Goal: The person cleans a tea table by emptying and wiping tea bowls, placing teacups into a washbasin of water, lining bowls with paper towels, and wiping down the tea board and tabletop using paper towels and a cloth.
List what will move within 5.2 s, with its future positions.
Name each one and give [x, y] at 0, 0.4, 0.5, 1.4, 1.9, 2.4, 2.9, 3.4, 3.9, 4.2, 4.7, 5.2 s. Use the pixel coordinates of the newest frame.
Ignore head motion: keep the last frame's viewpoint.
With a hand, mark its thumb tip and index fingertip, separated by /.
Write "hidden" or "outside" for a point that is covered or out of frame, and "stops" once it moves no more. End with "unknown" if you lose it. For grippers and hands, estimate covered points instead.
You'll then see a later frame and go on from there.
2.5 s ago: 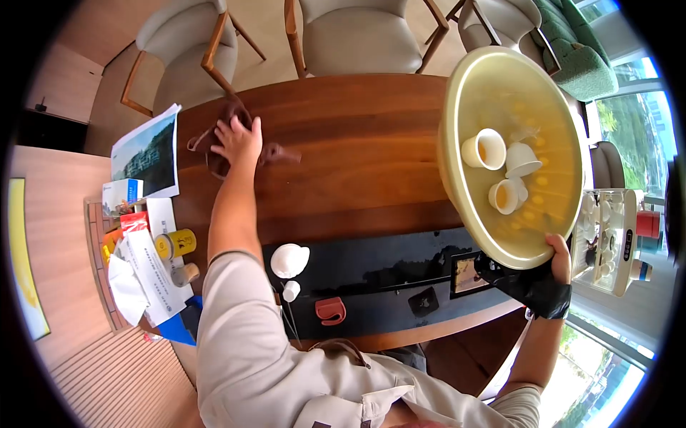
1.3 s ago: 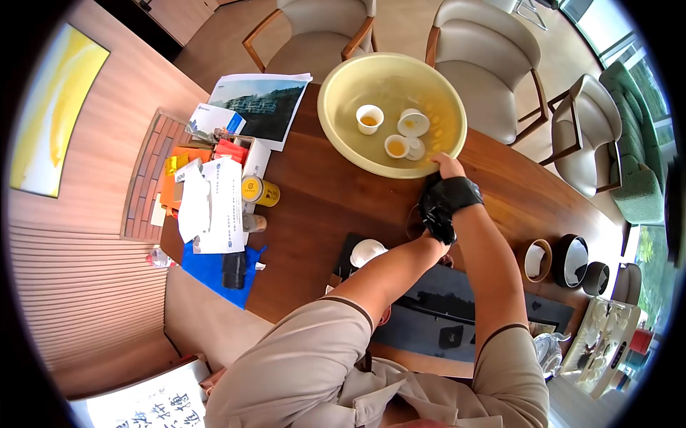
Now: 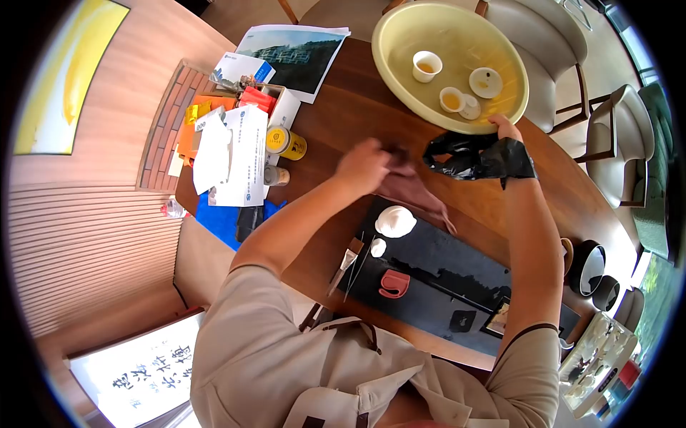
pale yellow plastic washbasin: [450, 66] [470, 66] [462, 67] [421, 86] stops
dark brown cloth: [405, 182] [371, 156] [413, 146] [509, 182] [543, 166] [530, 239] [556, 262] [558, 273] [561, 229] [553, 238] [522, 118] [577, 164]
black plastic bag: [472, 156] [494, 161] [488, 158] [482, 216] [540, 307] [567, 350] [546, 375] [543, 375] [536, 372] [542, 362] [521, 270] [533, 293]
brown wooden bowl: [565, 257] [565, 257] [565, 257] [565, 257] [554, 257] [598, 305] [581, 336] [578, 337] [572, 332] [577, 319] [520, 227] [528, 229]
left hand: [386, 175]/[382, 163] [373, 161]/[356, 132] [415, 171]/[412, 137] [488, 215]/[506, 186] [538, 170]/[550, 154] [495, 253]/[532, 238] [532, 279]/[560, 265] [556, 264]/[565, 263] [556, 244]/[568, 220] [541, 244]/[555, 230] [524, 129]/[516, 111] [574, 172]/[574, 155]
right hand: [491, 113]/[485, 118] [510, 114]/[503, 118] [501, 113]/[495, 117] [510, 167]/[492, 162] [560, 273]/[550, 277] [592, 325]/[587, 322] [572, 354]/[568, 347] [568, 354]/[563, 346] [560, 349]/[555, 341] [564, 331]/[561, 322] [523, 237]/[520, 237] [561, 251]/[545, 251]

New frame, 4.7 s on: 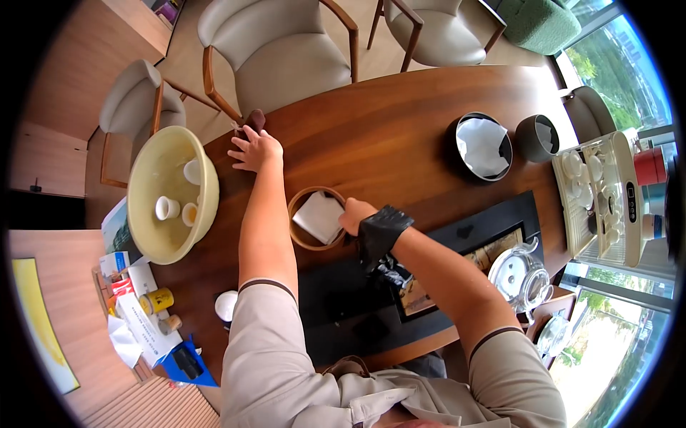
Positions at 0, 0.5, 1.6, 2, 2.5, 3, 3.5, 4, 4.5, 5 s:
dark brown cloth: [253, 124] [351, 86] [490, 94] [427, 102] [496, 191] [488, 79] [510, 131] [460, 203] stops
black plastic bag: [381, 241] [412, 251] [596, 275] [590, 313] [584, 319] [568, 329] [586, 308] [521, 179] [460, 167] [469, 172]
large black bowl: [480, 147] [480, 147] [620, 195] [600, 243] [600, 253] [583, 275] [589, 248] [476, 130] [390, 137] [385, 137]
left hand: [262, 131]/[245, 126] [353, 96]/[338, 83] [483, 102]/[483, 93] [412, 114]/[414, 107] [484, 205]/[493, 199] [489, 77]/[484, 64] [494, 145]/[502, 139] [458, 220]/[458, 215] [457, 221]/[459, 212] [461, 225]/[458, 212]
right hand: [344, 216]/[349, 215] [396, 186]/[392, 198] [617, 232]/[613, 226] [608, 272]/[602, 264] [602, 284]/[598, 280] [585, 305]/[582, 302] [595, 275]/[590, 268] [501, 143]/[494, 142] [419, 139]/[414, 141] [433, 132]/[435, 120]

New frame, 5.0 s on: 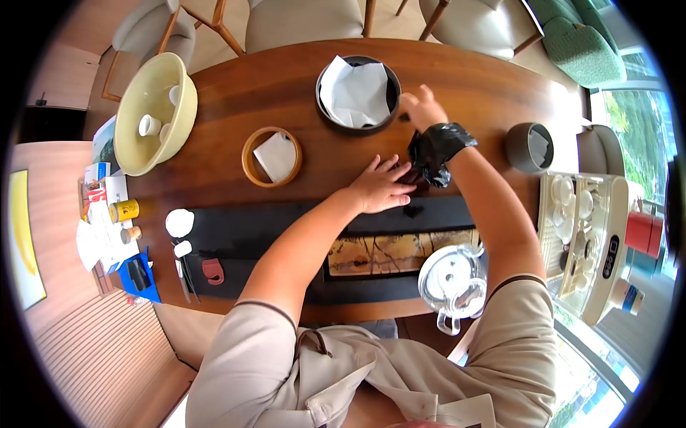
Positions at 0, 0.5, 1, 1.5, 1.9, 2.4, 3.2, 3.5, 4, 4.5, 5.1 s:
dark brown cloth: [409, 178] [410, 212] [381, 175] [420, 175] [320, 172] [475, 137] [530, 149] [521, 144] [527, 88] [531, 80] [535, 152]
black plastic bag: [437, 152] [331, 185] [141, 249] [168, 261] [274, 224] [402, 184] [488, 148] [450, 169] hidden hidden [480, 223]
grey ceramic bowl: [530, 148] [530, 148] [530, 148] [530, 148] [530, 148] [530, 148] [506, 112] [467, 128] [461, 135] stops
white paper bowl liner: [538, 147] [538, 147] [538, 147] [538, 147] [538, 147] [538, 147] [513, 113] [473, 129] [462, 136] stops
left hand: [407, 202]/[412, 189] [291, 191]/[290, 161] [121, 256]/[120, 240] [150, 240]/[137, 221] [271, 194]/[239, 157] [415, 153]/[431, 146] [494, 131]/[499, 123] [455, 151]/[460, 141] [479, 192]/[505, 186] [487, 183]/[494, 161] [496, 187]/[502, 172]
right hand: [406, 100]/[417, 91] [324, 106]/[319, 57] [348, 182]/[385, 164] [390, 171]/[417, 157] [296, 186]/[326, 163] [458, 165]/[457, 132] [514, 160]/[524, 144] [507, 163]/[513, 142] [508, 87]/[512, 72] [521, 90]/[517, 79] [522, 166]/[529, 145]

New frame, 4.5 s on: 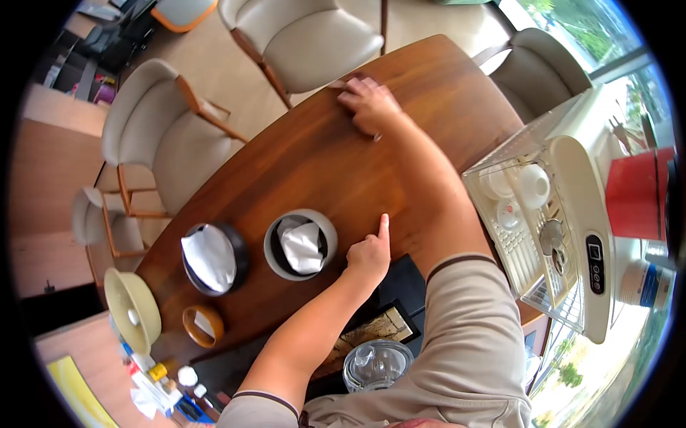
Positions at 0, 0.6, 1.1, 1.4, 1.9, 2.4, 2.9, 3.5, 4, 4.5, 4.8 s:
dark brown cloth: [360, 90] [425, 169] [437, 223] [437, 223] [437, 223] [437, 223] [480, 252] [424, 319] [424, 344] [456, 349] [489, 315]
black plastic bag: hidden [369, 319] [266, 326] [269, 335] [282, 329] [279, 359] [306, 387] outside outside outside [411, 363]
white paper bowl liner: [301, 245] [301, 245] [288, 253] [289, 247] [291, 245] [298, 243] stops
glass kettle: [377, 367] [377, 367] [377, 367] [377, 367] [377, 367] [377, 367] [377, 367] [377, 367] [376, 373] [376, 352] [407, 262]
left hand: [380, 252]/[379, 218] [371, 271]/[374, 246] [257, 285]/[263, 279] [255, 297]/[262, 288] [272, 290]/[281, 282] [275, 326]/[285, 308] [292, 365]/[304, 351] outside/[386, 404] [392, 414]/[399, 418] [373, 405]/[382, 409] [417, 339]/[430, 349]
right hand: [361, 109]/[349, 99] [422, 194]/[413, 168] [324, 264]/[315, 254] [308, 260]/[309, 255] [314, 259]/[314, 246] [365, 216]/[368, 190] [451, 255]/[462, 235] [412, 319]/[406, 304] [415, 339]/[412, 328] [440, 342]/[447, 332] [472, 309]/[486, 297]

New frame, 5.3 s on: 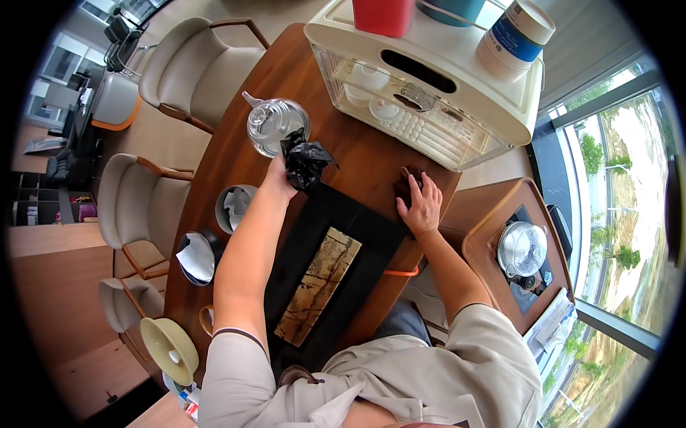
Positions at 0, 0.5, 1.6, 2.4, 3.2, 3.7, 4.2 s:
dark brown cloth: [411, 185] [409, 189] [363, 251] [305, 409] [295, 401] [301, 399] [301, 399]
black plastic bag: [305, 162] [315, 153] [311, 427] outside outside outside outside
left hand: [293, 139]/[309, 142] [300, 136]/[317, 140] outside/[294, 427] outside outside outside outside
right hand: [401, 199]/[413, 175] [401, 198]/[408, 175] [351, 253]/[336, 242] [289, 424]/[287, 425] [270, 413]/[266, 412] [274, 412]/[271, 411] [281, 410]/[278, 409]

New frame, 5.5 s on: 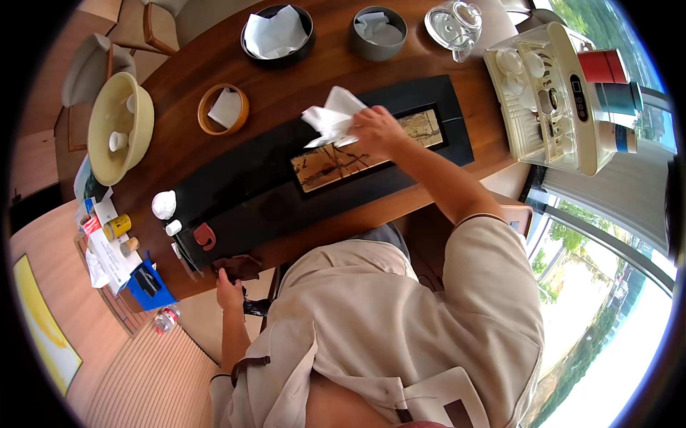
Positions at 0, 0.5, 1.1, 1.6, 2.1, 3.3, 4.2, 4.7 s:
black plastic bag: [255, 307] [257, 302] [256, 303] [257, 302] [257, 301] [247, 306] stops
white paper towel wad: [333, 118] [440, 104] [449, 131] [445, 132] [440, 151] [384, 172] [442, 150] [412, 145]
right hand: [361, 137]/[353, 135] [440, 120]/[437, 121] [441, 123]/[435, 113] [436, 113]/[431, 106] [438, 147]/[445, 135] [377, 166]/[392, 166] [445, 149]/[450, 142] [411, 158]/[419, 156]

